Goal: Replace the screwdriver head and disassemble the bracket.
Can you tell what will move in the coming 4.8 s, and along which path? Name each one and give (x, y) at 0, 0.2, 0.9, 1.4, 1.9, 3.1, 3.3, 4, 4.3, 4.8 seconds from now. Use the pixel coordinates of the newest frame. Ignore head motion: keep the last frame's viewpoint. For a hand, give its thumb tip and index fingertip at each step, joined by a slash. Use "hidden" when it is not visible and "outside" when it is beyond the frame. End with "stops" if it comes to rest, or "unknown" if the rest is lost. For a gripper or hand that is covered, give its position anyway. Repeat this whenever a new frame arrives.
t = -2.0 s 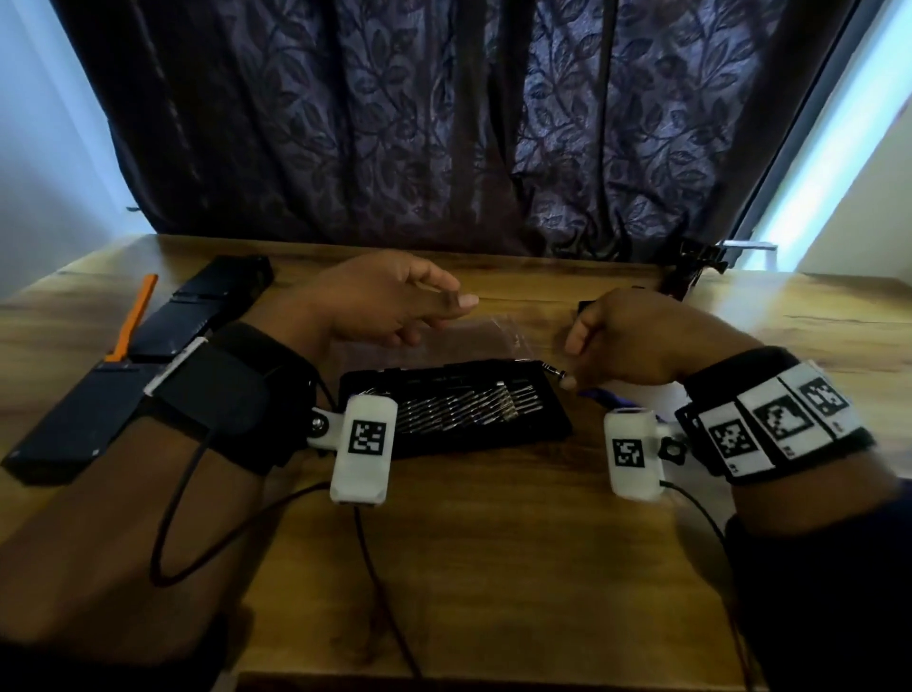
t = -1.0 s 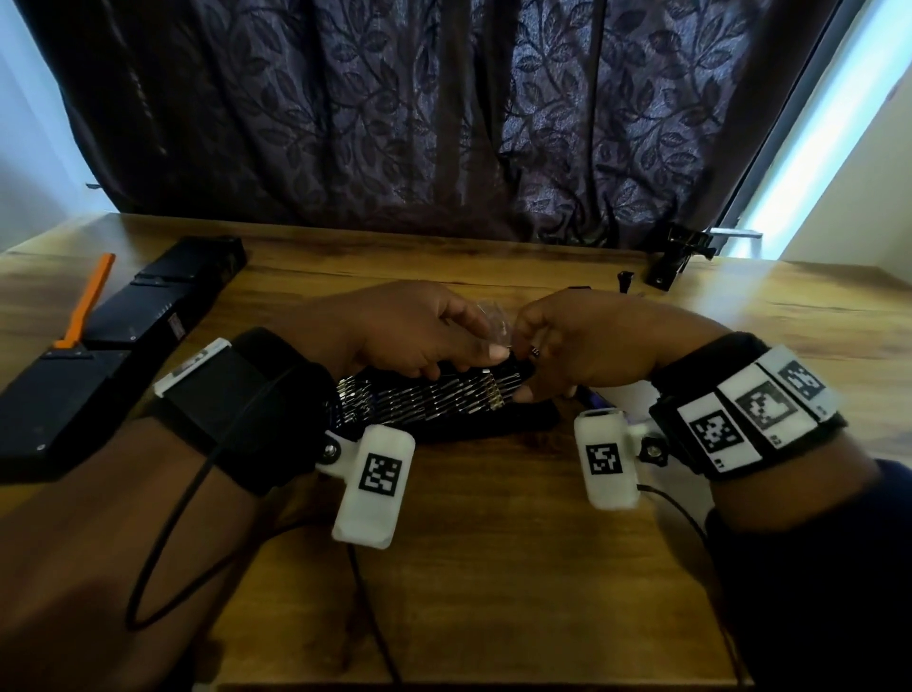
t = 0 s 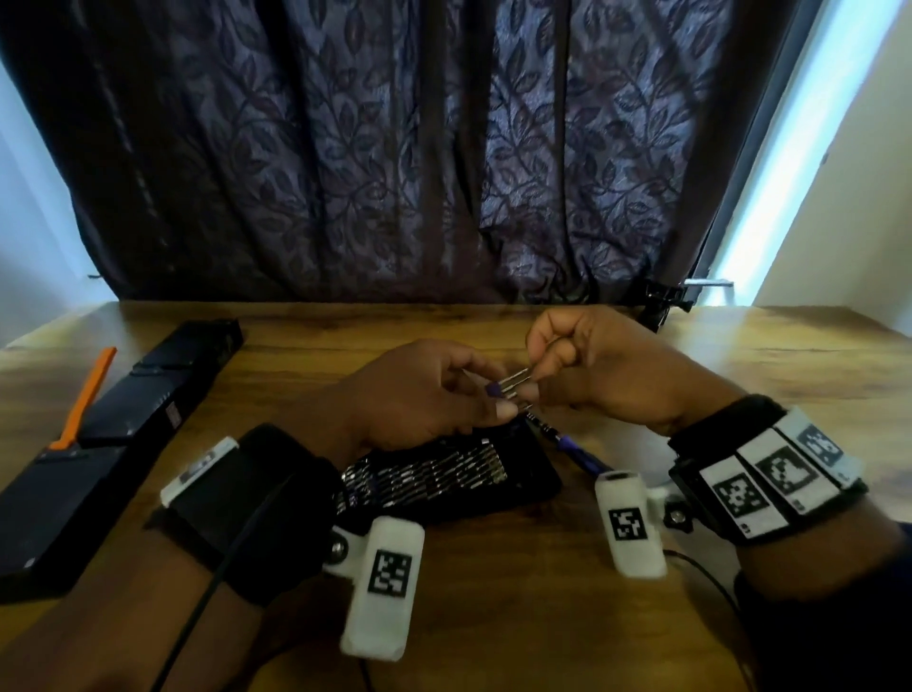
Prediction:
blue and black screwdriver: (576, 452) (576, 452) (576, 452) (576, 452) (576, 452) (576, 452) (576, 452) (576, 452) (580, 449) (591, 420)
blue bit holder strip with bits: (503, 385) (497, 377) (478, 336) (483, 342) (481, 343) (485, 362) (488, 373) (495, 380) (489, 377) (479, 345)
silver screwdriver bit: hidden hidden (510, 315) (515, 336) (510, 341) (529, 353) (579, 404) (611, 437) hidden hidden
silver screwdriver bit: (526, 412) (526, 412) (526, 412) (526, 412) (526, 412) (526, 412) (526, 412) (526, 412) (526, 412) (538, 365)
left hand: (519, 409)/(513, 380) (512, 409)/(522, 380) (507, 353)/(498, 343) (518, 367)/(499, 339) (512, 367)/(499, 338) (516, 391)/(522, 379) (521, 402)/(516, 386) (527, 409)/(527, 390) (521, 403)/(521, 386) (510, 346)/(503, 354)
right hand: (524, 399)/(531, 365) (510, 369)/(527, 340) (515, 351)/(508, 345) (502, 359)/(511, 345) (503, 362)/(507, 352) (538, 340)/(538, 349) (581, 386)/(585, 394) (601, 429)/(617, 429) (572, 454)/(607, 443) (586, 435)/(596, 432)

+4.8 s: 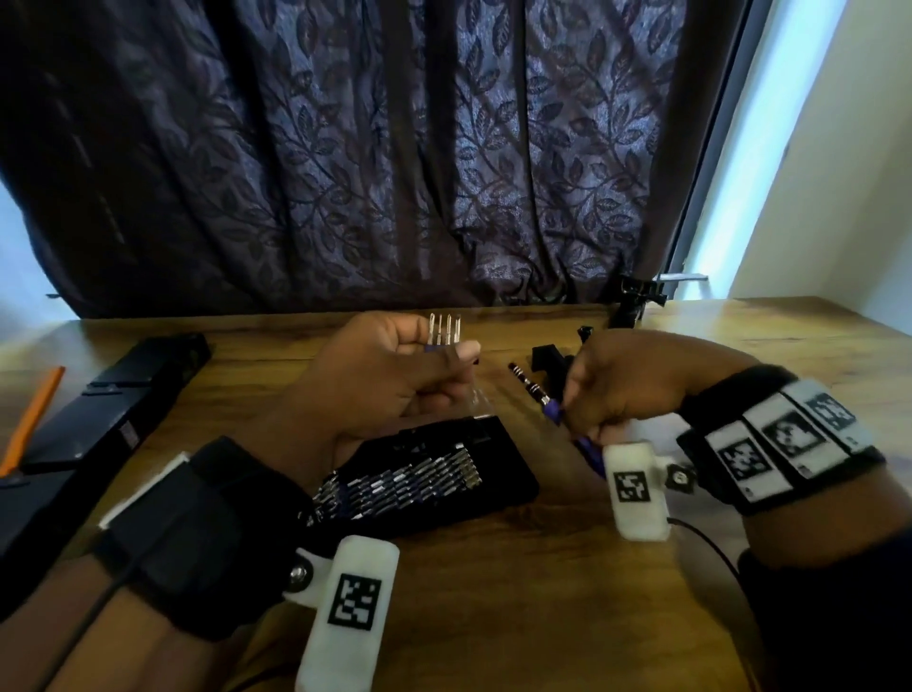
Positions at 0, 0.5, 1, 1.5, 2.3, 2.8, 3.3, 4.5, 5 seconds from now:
blue and black screwdriver: (561, 418) (446, 378) (410, 405) (408, 419) (400, 425) (398, 420) (399, 419) (397, 435) (392, 455)
blue bit holder strip with bits: (445, 347) (443, 314) (452, 331) (467, 345) (468, 347) (466, 340) (468, 342) (466, 362) (487, 411)
silver screwdriver bit: (510, 365) (464, 272) (493, 316) (496, 331) (521, 315) (497, 333) (493, 334) hidden hidden
left hand: (474, 345)/(470, 354) (460, 314)/(473, 320) (473, 334)/(480, 337) (481, 353)/(493, 345) (488, 363)/(491, 355) (483, 351)/(487, 346) (485, 354)/(491, 347) (486, 380)/(476, 377) (470, 413)/(472, 401)
right hand: (561, 434)/(571, 431) (446, 396)/(465, 402) (510, 302)/(496, 306) (499, 327)/(495, 338) (525, 288)/(524, 314) (504, 311)/(496, 323) (499, 317)/(490, 324) (485, 342)/(481, 326) (506, 396)/(499, 385)

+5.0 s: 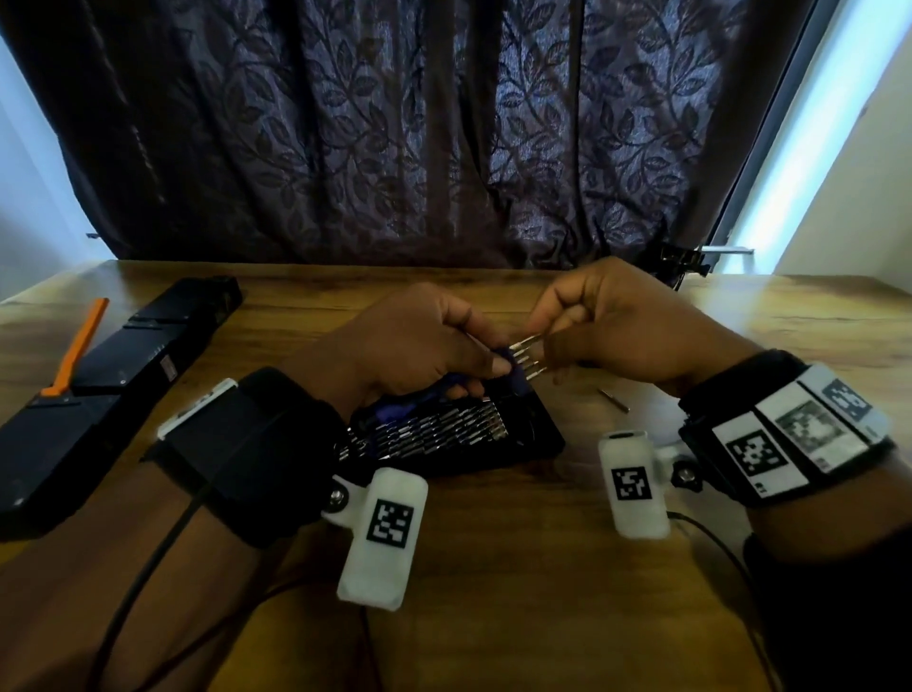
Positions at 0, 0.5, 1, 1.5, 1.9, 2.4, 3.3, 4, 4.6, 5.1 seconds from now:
blue and black screwdriver: (425, 398) (426, 395) (427, 411) (426, 411) (428, 410) (430, 408) (432, 408) (507, 308) (514, 303) (511, 300)
blue bit holder strip with bits: (519, 365) (519, 411) (512, 415) (508, 415) stops
silver screwdriver bit: (614, 401) (614, 401) (614, 401) (614, 401) (614, 401) (610, 396) (606, 395) (556, 270) (552, 264) (548, 270)
left hand: (501, 367)/(503, 355) (489, 364)/(494, 356) (485, 388)/(493, 376) (486, 392)/(494, 379) (485, 381)/(489, 375) (493, 374)/(498, 364) (493, 376)/(498, 362) (517, 312)/(528, 296) (514, 308)/(526, 289) (512, 309)/(522, 290)
right hand: (538, 352)/(532, 341) (544, 400)/(545, 394) (525, 401)/(522, 400) (517, 406)/(518, 395) (584, 367)/(591, 348) (618, 400)/(612, 368) (605, 402)/(588, 371) (575, 257)/(571, 256) (573, 254)/(566, 254) (567, 264)/(559, 263)

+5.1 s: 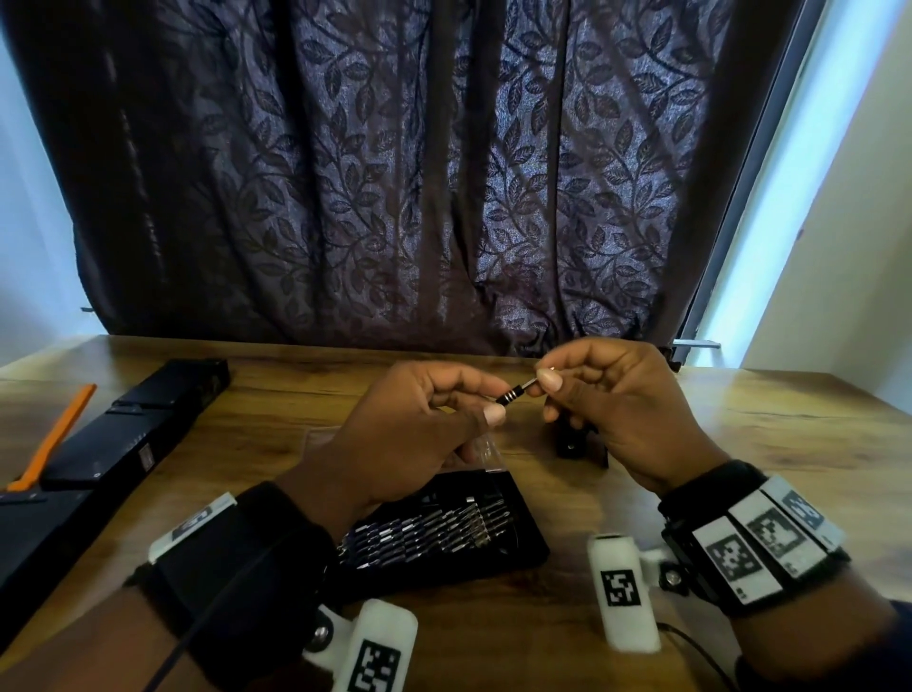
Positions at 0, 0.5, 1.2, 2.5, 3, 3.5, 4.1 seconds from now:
blue and black screwdriver: (496, 404) (495, 402) (484, 406) (438, 393) (440, 362) (454, 454) (489, 401)
silver screwdriver bit: (530, 382) (532, 377) (520, 377) (490, 328) (468, 324) (456, 268) hidden
black mounting bracket with thumbscrew: (576, 438) (576, 438) (581, 418) (515, 426) (480, 400) (488, 340) (421, 292)
left hand: (497, 413)/(506, 395) (497, 411)/(503, 392) (483, 408)/(490, 391) (530, 471)/(512, 376) (478, 409)/(498, 375) (493, 345)/(499, 323) (439, 305)/(435, 260)
right hand: (548, 375)/(541, 372) (587, 358)/(589, 368) (594, 415)/(608, 418) (576, 334)/(541, 370) (520, 373)/(498, 372) (445, 463)/(423, 462) (491, 443)/(501, 464)

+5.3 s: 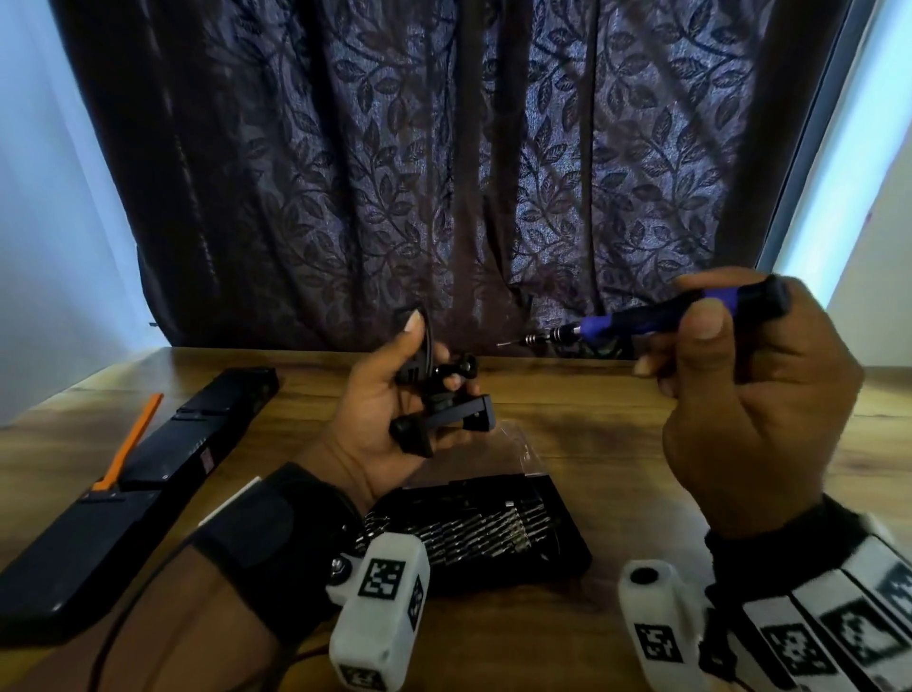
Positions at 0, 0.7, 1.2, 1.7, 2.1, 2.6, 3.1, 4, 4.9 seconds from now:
blue and black screwdriver: hidden hidden hidden hidden (614, 346) (615, 345) (590, 354) (613, 358) (614, 354)
silver screwdriver bit: hidden hidden hidden hidden (470, 372) (467, 371) (466, 360) (504, 357) (499, 363)
black mounting bracket with thumbscrew: hidden hidden hidden hidden (437, 396) (435, 397) (421, 381) (435, 357) (440, 380)

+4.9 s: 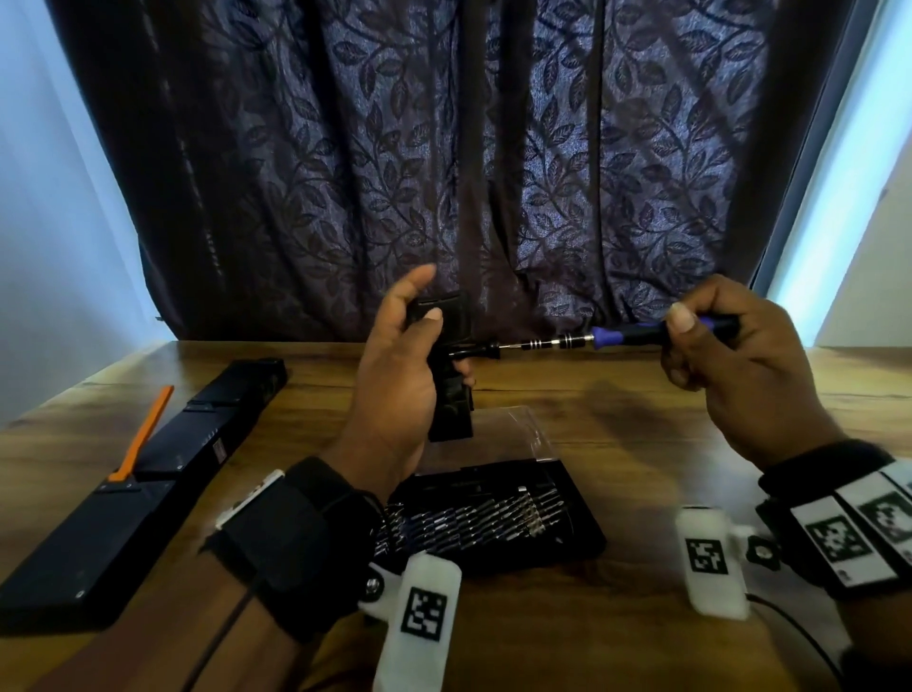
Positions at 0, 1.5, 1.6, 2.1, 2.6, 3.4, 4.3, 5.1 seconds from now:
blue and black screwdriver: (627, 335) (605, 357) (604, 358) (606, 356) (607, 361) (608, 368) (613, 358) (590, 373)
silver screwdriver bit: (510, 347) (496, 365) (495, 363) (497, 362) (497, 369) (500, 376) (489, 370) (482, 385)
black mounting bracket with thumbscrew: (450, 365) (433, 388) (431, 388) (433, 388) (435, 394) (440, 398) (429, 403) (426, 414)
left hand: (432, 314)/(448, 280) (394, 296)/(452, 324) (394, 295)/(452, 324) (391, 297)/(449, 323) (398, 304)/(455, 331) (405, 308)/(460, 337) (411, 314)/(455, 342) (413, 336)/(452, 361)
right hand: (682, 292)/(680, 327) (654, 324)/(662, 374) (651, 325)/(649, 367) (636, 359)/(651, 356) (632, 356)/(649, 369) (639, 346)/(639, 373) (647, 322)/(665, 376) (607, 355)/(642, 388)

